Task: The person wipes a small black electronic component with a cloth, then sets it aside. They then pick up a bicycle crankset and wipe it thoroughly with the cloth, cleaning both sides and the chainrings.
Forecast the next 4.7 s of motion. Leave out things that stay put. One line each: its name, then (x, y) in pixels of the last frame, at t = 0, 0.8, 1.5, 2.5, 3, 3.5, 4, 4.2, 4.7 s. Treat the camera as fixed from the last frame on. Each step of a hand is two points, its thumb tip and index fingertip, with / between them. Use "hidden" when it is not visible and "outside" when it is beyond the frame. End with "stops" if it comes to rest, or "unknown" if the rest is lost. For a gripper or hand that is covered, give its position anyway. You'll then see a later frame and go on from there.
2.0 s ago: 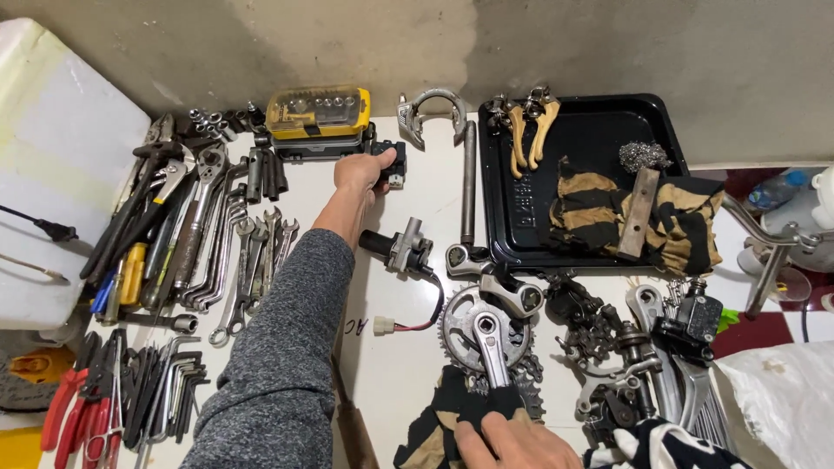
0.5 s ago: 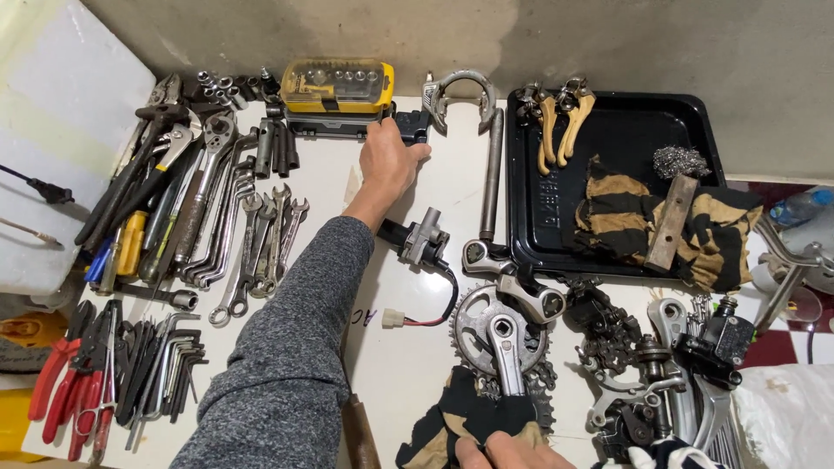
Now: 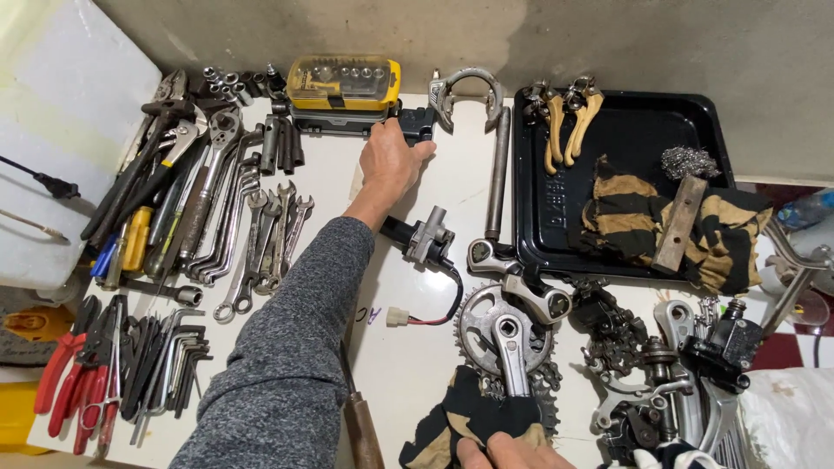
dark metal tube: (499, 173) (499, 173) (499, 173) (503, 182) (504, 179) (493, 176) (490, 174) (499, 174) (544, 192)
left hand: (431, 146)/(400, 137) (423, 147)/(399, 141) (434, 140)/(402, 132) (513, 186)/(484, 187) (510, 185)/(488, 186) (495, 183)/(482, 182) (488, 180)/(486, 184) (497, 186)/(492, 194) (547, 200)/(541, 208)

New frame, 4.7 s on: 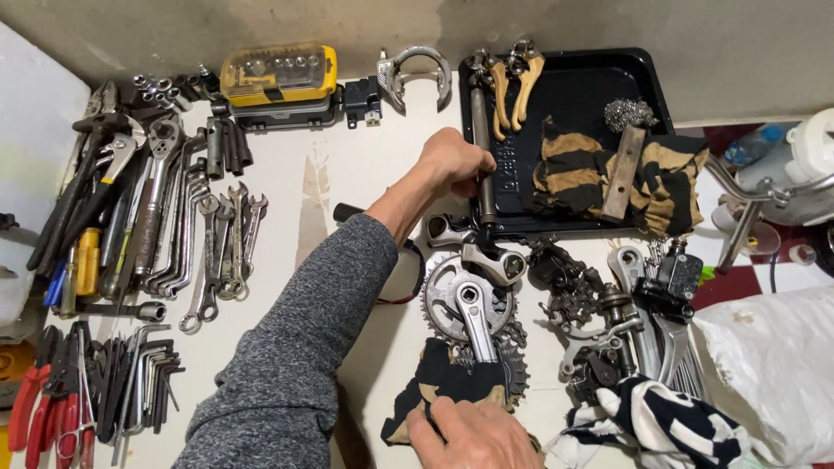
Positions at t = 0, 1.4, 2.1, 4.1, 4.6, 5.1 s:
tan brake lever: (496, 91) (496, 91) (496, 91) (507, 61) (497, 79) (492, 93)
left hand: (490, 165)/(486, 174) (485, 152)/(484, 153) (485, 188)/(482, 166) (502, 95)/(487, 100) (496, 116)/(485, 123) (497, 121)/(468, 118)

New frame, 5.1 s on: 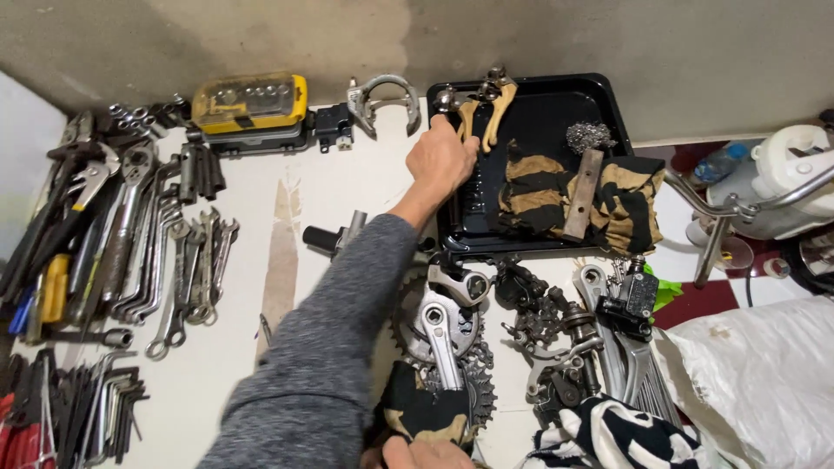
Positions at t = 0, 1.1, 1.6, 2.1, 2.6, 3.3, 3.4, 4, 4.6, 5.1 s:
black and tan cloth: (421, 406) (421, 406) (434, 375) (391, 383) (429, 406) (429, 406) (429, 406) (429, 406) (424, 395) (430, 408)
silver bicycle crankset: (437, 326) (437, 326) (437, 326) (437, 326) (438, 309) (441, 313) (452, 312) (456, 302) (437, 301) (441, 286)
left hand: (471, 139)/(444, 138) (297, 376)/(293, 352) (322, 384)/(294, 383) (331, 400)/(296, 406) (328, 400)/(293, 404) (335, 408)/(305, 410) (340, 408)/(309, 415) (355, 409)/(334, 377) (401, 426)/(417, 381) (416, 389)/(413, 353)
right hand: (376, 454)/outside (377, 420)/(377, 411) outside/(409, 408) (391, 412)/(379, 404) (452, 371)/(471, 339) (447, 362)/(478, 332) (451, 365)/(482, 330) (467, 340)/(477, 303) (447, 341)/(456, 290) (449, 323)/(457, 272)

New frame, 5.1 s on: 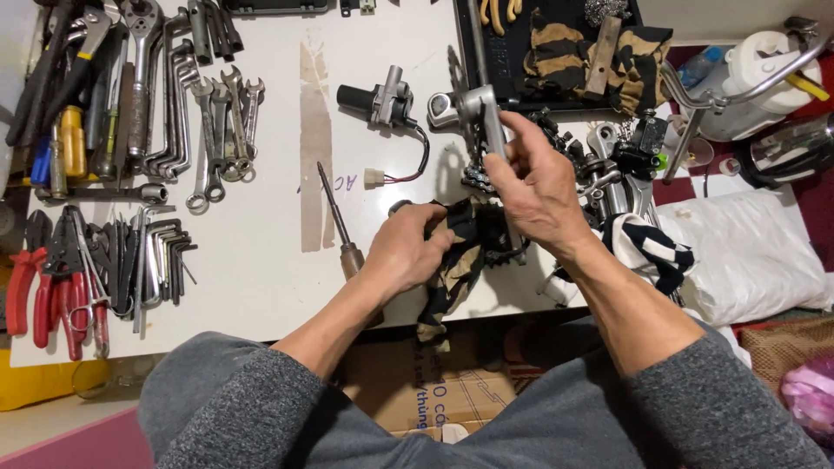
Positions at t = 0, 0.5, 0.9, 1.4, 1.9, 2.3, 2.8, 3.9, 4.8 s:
black and tan cloth: (456, 261) (432, 244) stops
silver bicycle crankset: (485, 128) (433, 140) (407, 143) (363, 110) (314, 84) (300, 75) (285, 68) outside outside
ignition switch with wires: (383, 102) (383, 102) (383, 102) (383, 102) (383, 102) (383, 102) (383, 102) (361, 100) (234, 201)
thin black cable tie: hidden hidden hidden hidden (509, 79) (504, 135) hidden (292, 105) hidden
left hand: (451, 234)/(441, 215) (471, 181)/(468, 203) (461, 177)/(460, 182) (426, 146)/(414, 132) (357, 128)/(353, 122) (335, 127)/(336, 122) (306, 121)/(315, 126) (86, 130)/(119, 125) (111, 125)/(146, 118)
right hand: (492, 158)/(499, 115) (463, 181)/(462, 139) (445, 188)/(448, 149) (457, 187)/(457, 193) (549, 129)/(549, 140) (547, 169)/(554, 179) (619, 110)/(615, 119) (389, 99)/(392, 75) (254, 179)/(249, 178)

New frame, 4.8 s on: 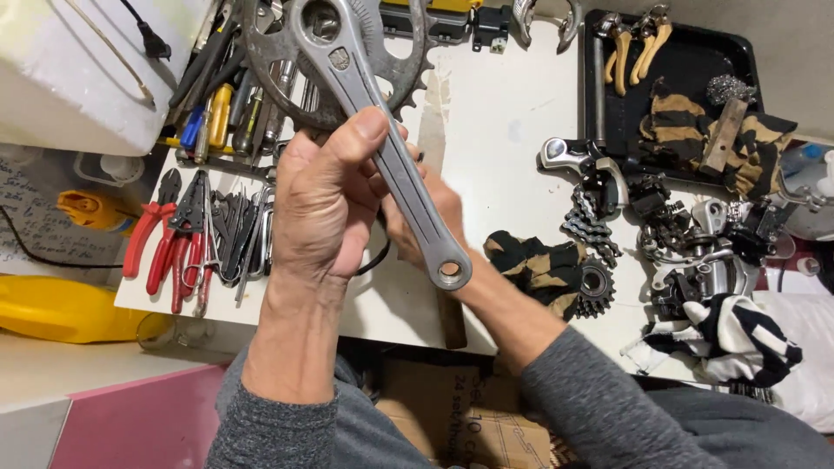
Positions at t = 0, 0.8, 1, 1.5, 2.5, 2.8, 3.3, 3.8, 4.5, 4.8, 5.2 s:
black and tan cloth: (537, 271) (537, 271) (537, 271) (552, 281) (616, 225) (627, 207) (594, 205) (581, 222) (640, 170) (577, 183) (574, 223)
silver bicycle crankset: (340, 60) (337, 61) (344, 64) (407, 66) (511, 115) (531, 139) (549, 185) (553, 198) (546, 151) (558, 190) (592, 179)
ignition switch with wires: (388, 208) (369, 207) (363, 207) (351, 206) stops
left hand: (369, 129)/(386, 127) (366, 128)/(381, 118) (373, 132)/(389, 128) (424, 147)/(424, 133) (520, 187)/(507, 179) (543, 207)/(521, 204) (552, 244)/(525, 229) (549, 246)/(524, 202) (529, 213)/(531, 255) (546, 224)/(538, 267) (565, 241)/(547, 281)
right hand: (396, 189)/(392, 188) (371, 219)/(363, 182) (377, 227)/(362, 204) (481, 254)/(466, 221) (712, 142)/(682, 148) (743, 147)/(710, 128) (569, 199)/(575, 159) (550, 200)/(587, 159) (731, 140)/(715, 103) (573, 180)/(580, 146) (635, 135)/(607, 149)

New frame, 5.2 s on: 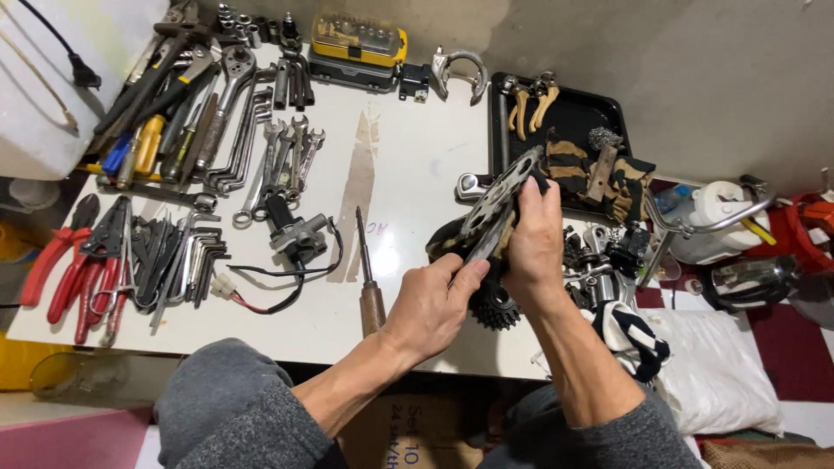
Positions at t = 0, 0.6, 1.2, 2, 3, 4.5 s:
black and tan cloth: (489, 245) (487, 249) (509, 236) (499, 233) (486, 214) (563, 190)
silver bicycle crankset: (499, 208) (507, 214) (512, 211) (502, 208) (499, 198) (527, 224)
right hand: (527, 174)/(510, 186) (530, 194)/(517, 195) (544, 181)/(541, 194) (533, 174)/(533, 175) (495, 207)/(496, 210) (568, 177)/(590, 168)

